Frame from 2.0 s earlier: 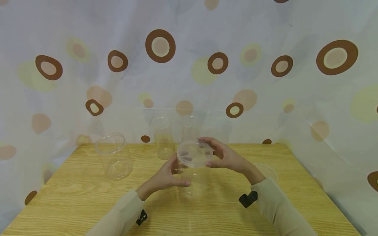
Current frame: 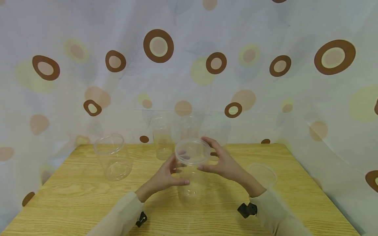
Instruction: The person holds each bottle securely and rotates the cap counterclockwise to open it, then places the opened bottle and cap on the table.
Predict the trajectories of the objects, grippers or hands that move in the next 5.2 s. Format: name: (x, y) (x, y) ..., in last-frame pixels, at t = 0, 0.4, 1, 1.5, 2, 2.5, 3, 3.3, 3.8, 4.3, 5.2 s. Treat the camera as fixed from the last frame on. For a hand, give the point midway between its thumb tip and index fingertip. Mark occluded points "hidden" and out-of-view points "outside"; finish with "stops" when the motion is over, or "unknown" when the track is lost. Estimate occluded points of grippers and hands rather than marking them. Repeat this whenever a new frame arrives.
wide clear plastic jar: (191, 175) (192, 175) (192, 178) (193, 176) (194, 181) (193, 176) (193, 180) (194, 182) (192, 176) (193, 180) (195, 184)
left hand: (192, 162) (192, 163) (193, 165) (193, 164) (194, 167) (193, 164) (193, 167) (194, 168) (192, 164) (193, 167) (195, 170)

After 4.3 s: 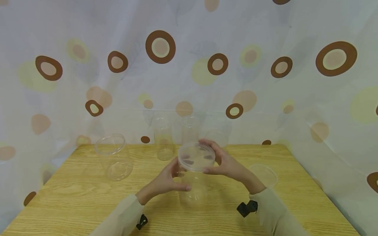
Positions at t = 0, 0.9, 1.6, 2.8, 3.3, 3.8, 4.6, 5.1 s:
wide clear plastic jar: (194, 180) (196, 184) (181, 176) (146, 165) (143, 166) stops
wide translucent plastic lid: (197, 156) (201, 153) (222, 144) (236, 161) (235, 167) (236, 170) (235, 176) (236, 177)
left hand: (195, 167) (196, 170) (181, 165) (149, 161) (146, 162) (145, 164) (143, 165) (142, 165)
right hand: (204, 153) (209, 149) (229, 143) (237, 156) (234, 162) (232, 166) (229, 173) (229, 174)

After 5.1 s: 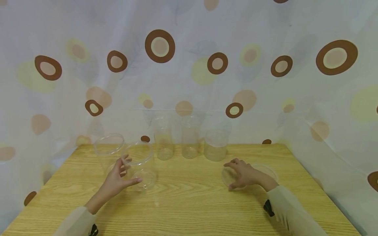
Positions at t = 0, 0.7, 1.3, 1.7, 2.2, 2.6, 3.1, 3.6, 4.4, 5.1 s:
left hand: (142, 164) (134, 156) (138, 140) (149, 132) (156, 121) (161, 119) (163, 121) stops
right hand: (229, 173) (223, 156) (210, 143) (199, 135) (187, 128) (180, 131) (175, 131) (174, 131) unknown

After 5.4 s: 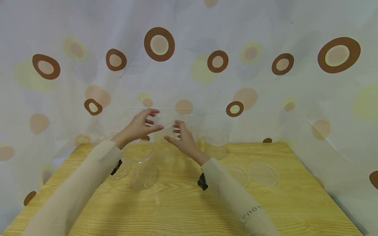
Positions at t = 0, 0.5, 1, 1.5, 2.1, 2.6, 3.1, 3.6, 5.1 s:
tall narrow clear plastic bottle: (167, 139) (174, 141) (182, 144) (185, 146) (188, 149) (191, 152) (191, 155) (189, 158) (190, 163)
small clear plastic lid: (165, 119) (173, 121) (181, 120) (186, 121) (191, 123) (193, 125) (193, 127) (192, 131) (191, 134)
left hand: (167, 119) (174, 121) (180, 125) (184, 133) (189, 137) (191, 141) (193, 145) (192, 150) (192, 153)
right hand: (175, 128) (184, 129) (193, 128) (196, 127) (198, 122) (199, 122) (198, 125) (198, 129) (198, 134)

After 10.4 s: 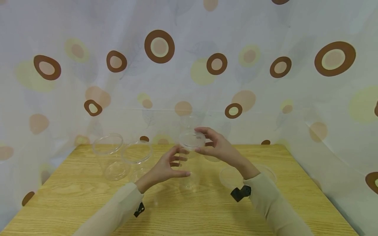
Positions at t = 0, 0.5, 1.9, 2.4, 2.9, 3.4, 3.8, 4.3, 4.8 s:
tall narrow clear plastic bottle: (190, 167) (191, 168) (189, 167) (189, 168) (190, 171) (187, 165) (179, 159) stops
small clear plastic lid: (193, 140) (194, 141) (190, 140) (191, 140) (194, 143) (201, 131) (208, 133) (212, 148) (211, 156)
left hand: (193, 159) (194, 160) (191, 160) (192, 160) (193, 162) (189, 159) (183, 153) (180, 152) (180, 153)
right hand: (199, 139) (202, 140) (200, 139) (198, 140) (200, 139) (208, 129) (215, 132) (217, 143) (214, 153)

